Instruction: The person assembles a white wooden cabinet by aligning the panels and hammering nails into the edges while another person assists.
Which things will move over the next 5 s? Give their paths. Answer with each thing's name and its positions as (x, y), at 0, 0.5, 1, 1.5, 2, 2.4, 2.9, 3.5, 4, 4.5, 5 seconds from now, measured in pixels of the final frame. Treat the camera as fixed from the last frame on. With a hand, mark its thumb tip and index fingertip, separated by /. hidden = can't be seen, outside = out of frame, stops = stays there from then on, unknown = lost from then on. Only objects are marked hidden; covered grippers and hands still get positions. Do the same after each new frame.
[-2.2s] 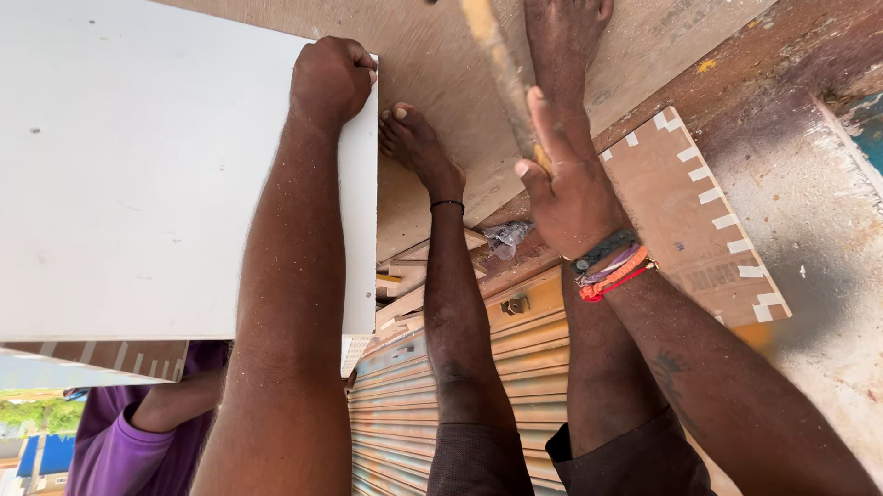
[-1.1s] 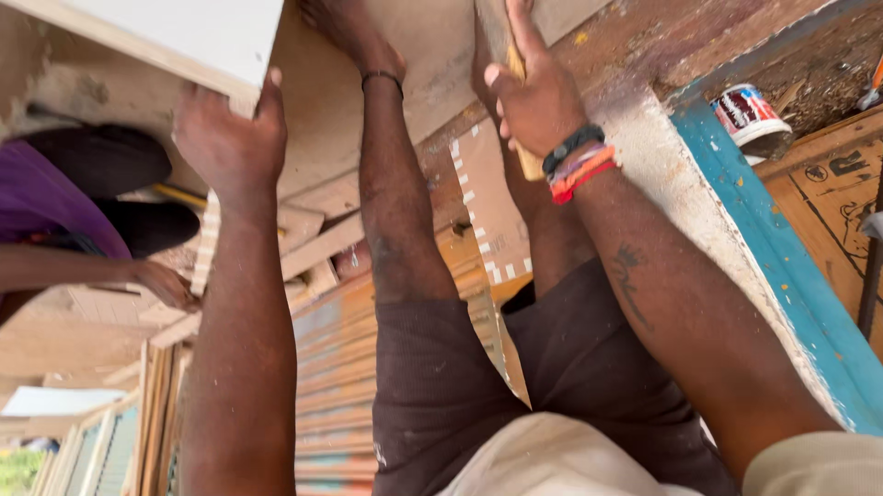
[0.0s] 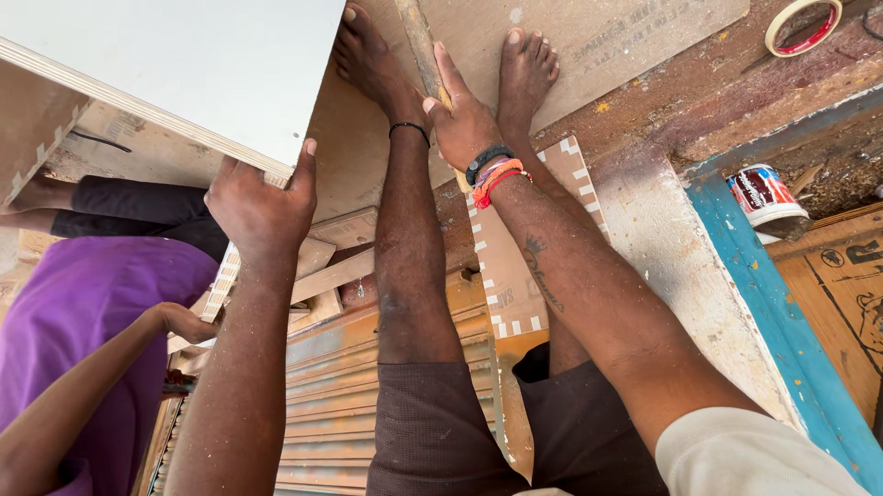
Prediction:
ball-peen hammer with wooden handle: (418, 34) (433, 19) outside (415, 15) outside outside outside (427, 18) outside (400, 16) outside
right hand: (431, 100)/(446, 34) (450, 78)/(470, 17) (476, 36)/outside (464, 38)/outside (482, 12)/outside (474, 22)/outside (437, 38)/outside (432, 84)/(461, 27) (462, 58)/(514, 8) (418, 59)/outside (486, 38)/outside

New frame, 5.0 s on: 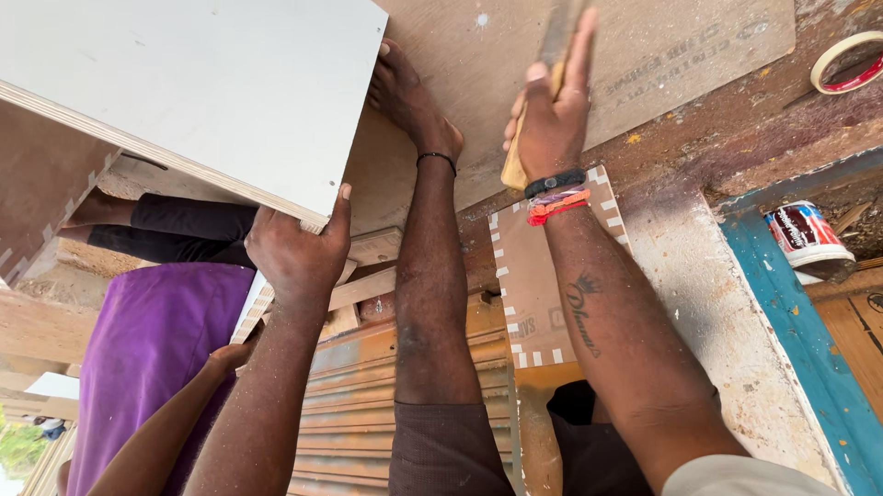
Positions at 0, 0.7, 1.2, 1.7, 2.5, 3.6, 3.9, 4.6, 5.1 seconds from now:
ball-peen hammer with wooden handle: (557, 33) (455, 45) (597, 74) (575, 154) (566, 140) (151, 404) (75, 257) (224, 128) (149, 155)
left hand: (347, 183)/(314, 183) (347, 189)/(316, 186) (345, 202)/(304, 195) (418, 42)/outside outside (268, 327)/(218, 294) (274, 278)/(263, 263) (275, 289)/(275, 273) (286, 291)/(268, 265)
right hand: (529, 80)/(584, 31) (455, 103)/(482, 36) (570, 145)/(613, 93) (539, 201)/(572, 179) (535, 188)/(570, 158) outside (88, 299)/(82, 229) (215, 142)/(248, 119) (183, 205)/(192, 148)

